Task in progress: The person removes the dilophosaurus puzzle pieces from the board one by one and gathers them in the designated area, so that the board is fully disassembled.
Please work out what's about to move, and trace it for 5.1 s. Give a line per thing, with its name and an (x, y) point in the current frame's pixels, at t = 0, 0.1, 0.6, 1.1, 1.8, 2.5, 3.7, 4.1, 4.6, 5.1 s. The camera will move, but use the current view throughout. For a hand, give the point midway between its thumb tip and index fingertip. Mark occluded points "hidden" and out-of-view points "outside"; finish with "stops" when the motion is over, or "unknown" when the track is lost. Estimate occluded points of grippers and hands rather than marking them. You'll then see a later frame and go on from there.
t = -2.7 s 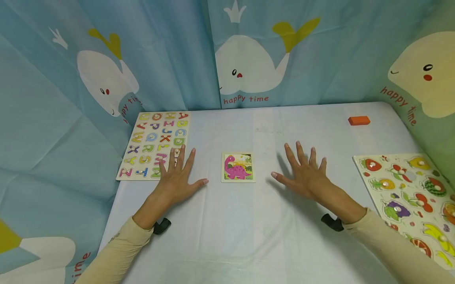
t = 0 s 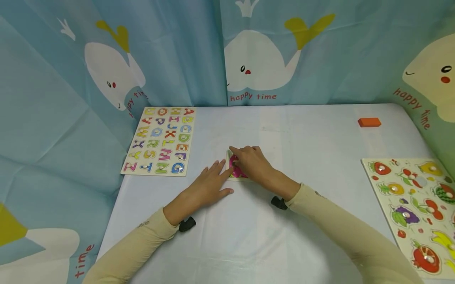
pink dinosaur head puzzle piece: (233, 156) (233, 156) (233, 156) (234, 155) (234, 154) (271, 151) (274, 144) (283, 153) stops
right hand: (241, 157) (241, 157) (240, 157) (240, 159) (243, 156) (281, 148) (282, 146) (257, 152) (250, 157) (250, 157)

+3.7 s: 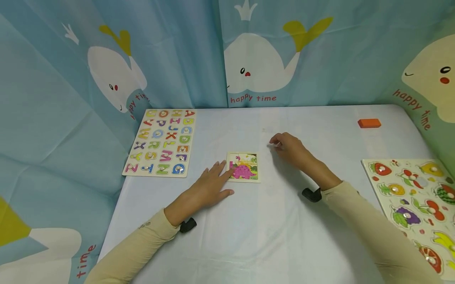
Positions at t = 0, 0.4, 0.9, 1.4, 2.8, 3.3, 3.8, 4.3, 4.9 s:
pink dinosaur head puzzle piece: (274, 145) (283, 154) stops
white puzzle piece with pink tip: (243, 157) (243, 157) (243, 157) (243, 157) (243, 157) (244, 156) (242, 156) (252, 151) (284, 150)
right hand: (282, 147) (257, 152) (250, 158) (250, 158) (250, 161) (250, 159) (250, 158) (264, 149) (297, 148)

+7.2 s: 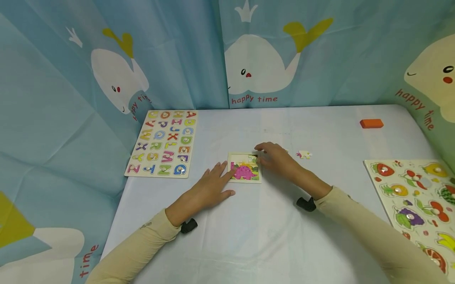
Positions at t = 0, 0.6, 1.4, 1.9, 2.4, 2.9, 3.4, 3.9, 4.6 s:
white and green corner puzzle piece: (254, 158) (254, 158) (251, 157) (251, 158) (251, 158) (251, 158) (263, 151) (308, 142) (323, 154)
right hand: (266, 155) (260, 161) (259, 160) (259, 161) (260, 160) (261, 158) (276, 149) (319, 141) (334, 152)

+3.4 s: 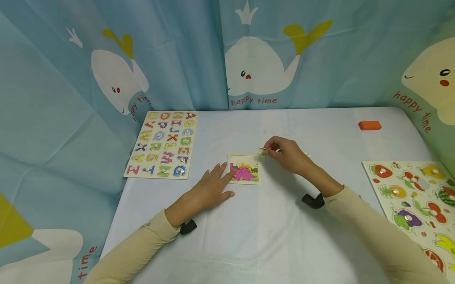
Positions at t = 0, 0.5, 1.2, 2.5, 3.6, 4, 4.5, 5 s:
white and green corner puzzle piece: (262, 152) (307, 143) (322, 156) stops
pink dinosaur neck puzzle piece: (234, 166) (234, 166) (234, 166) (234, 166) (235, 167) (236, 166) (244, 164) (277, 157)
right hand: (275, 151) (318, 142) (333, 153) (245, 167) (244, 169) (245, 167) (255, 162) (289, 155)

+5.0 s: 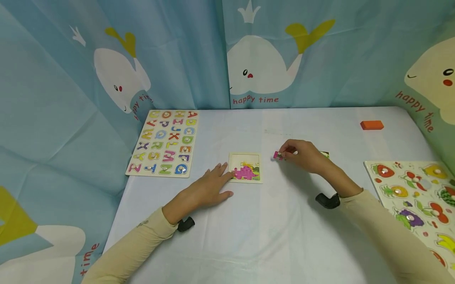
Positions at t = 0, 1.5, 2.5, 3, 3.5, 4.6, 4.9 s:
pink dinosaur neck puzzle piece: (279, 156) (285, 166) stops
right hand: (290, 155) (295, 162) (258, 164) (257, 164) (254, 165) (253, 163) (257, 160)

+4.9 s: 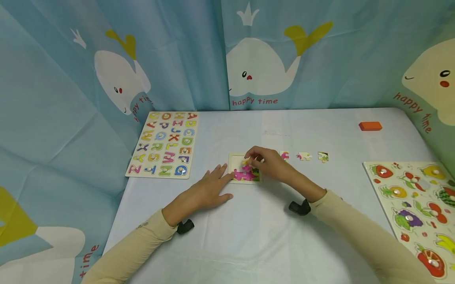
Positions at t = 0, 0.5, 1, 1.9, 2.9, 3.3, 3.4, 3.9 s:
pink and yellow puzzle piece: (247, 165) (285, 161) (304, 166) stops
right hand: (257, 161) (294, 156) (314, 162) (312, 163) (265, 167) stops

